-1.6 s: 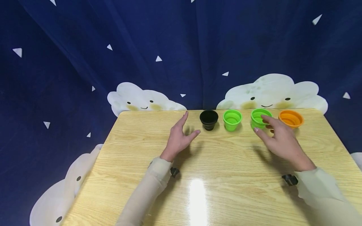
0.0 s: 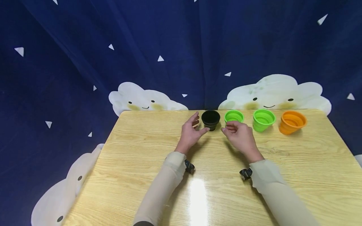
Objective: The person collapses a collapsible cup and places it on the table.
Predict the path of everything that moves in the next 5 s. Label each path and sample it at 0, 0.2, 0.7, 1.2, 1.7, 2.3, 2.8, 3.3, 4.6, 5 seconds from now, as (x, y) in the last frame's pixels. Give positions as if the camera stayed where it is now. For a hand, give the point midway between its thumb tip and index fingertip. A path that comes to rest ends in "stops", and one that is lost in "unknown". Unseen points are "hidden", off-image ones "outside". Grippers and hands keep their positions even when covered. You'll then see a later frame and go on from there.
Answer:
black collapsible cup: (210, 119) (210, 119) (210, 119) (210, 119) (210, 119) (209, 119) (211, 119) (215, 124) (216, 135) (218, 136)
left hand: (205, 120) (205, 120) (205, 119) (206, 118) (206, 118) (207, 116) (209, 120) (212, 127) stops
right hand: (225, 125) (223, 123) (219, 121) (217, 120) (216, 119) (214, 120) (217, 124) (222, 128) (226, 132) (226, 129)

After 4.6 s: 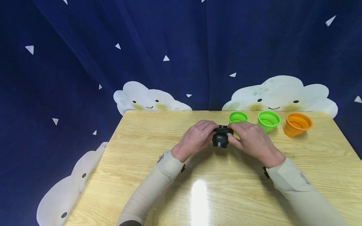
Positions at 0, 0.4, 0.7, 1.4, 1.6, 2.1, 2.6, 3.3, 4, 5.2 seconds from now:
black collapsible cup: (221, 136) (222, 137) (225, 133) (224, 131) (223, 128) (219, 122) (221, 121) stops
left hand: (218, 129) (219, 127) (220, 126) (220, 136) (218, 132) (214, 124) (217, 126) (215, 122) (217, 122) (217, 119)
right hand: (231, 132) (231, 130) (231, 126) (231, 123) (230, 121) (226, 130) (229, 127) (233, 124) (234, 120) (229, 118)

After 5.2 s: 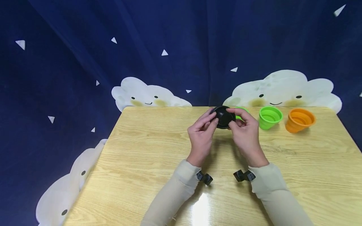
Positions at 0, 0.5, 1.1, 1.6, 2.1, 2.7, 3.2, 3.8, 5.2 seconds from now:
right hand: (230, 115) (230, 118) (229, 119) (230, 116) (230, 117) (232, 117) (233, 118) (232, 118) (225, 123)

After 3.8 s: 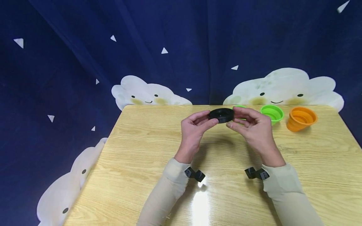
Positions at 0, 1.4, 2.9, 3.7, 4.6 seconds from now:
black collapsible cup: (221, 116) (218, 119) (214, 123) (214, 124) (222, 121)
left hand: (215, 116) (214, 122) (212, 124) (213, 126) (230, 117)
right hand: (232, 117) (226, 122) (222, 127) (221, 129) (244, 127)

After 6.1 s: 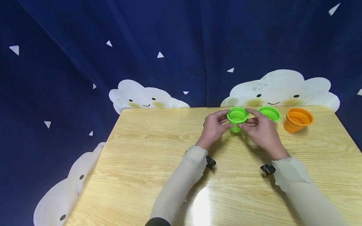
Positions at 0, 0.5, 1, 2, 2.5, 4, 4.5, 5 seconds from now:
small green collapsible cup: (237, 119) (237, 121) (237, 123) (238, 133) (239, 130) (233, 117) (237, 119) (237, 118)
left hand: (232, 118) (234, 123) (233, 127) (233, 122) (237, 121) (229, 120) (230, 122) (229, 116)
right hand: (243, 117) (243, 129) (243, 127) (246, 126) (246, 123) (242, 125) (243, 124) (249, 118)

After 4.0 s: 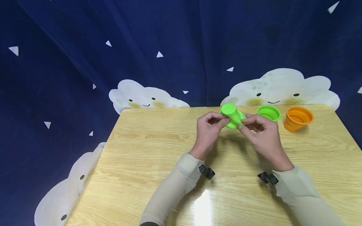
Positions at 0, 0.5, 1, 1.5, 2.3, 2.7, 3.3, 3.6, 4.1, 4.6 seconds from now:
small green collapsible cup: (233, 116) (236, 118) (237, 117) (240, 118) (237, 117) (236, 118) (238, 118) (236, 118) stops
right hand: (242, 124) (242, 123) (249, 117) (250, 116) (243, 115) (243, 117) (246, 115) stops

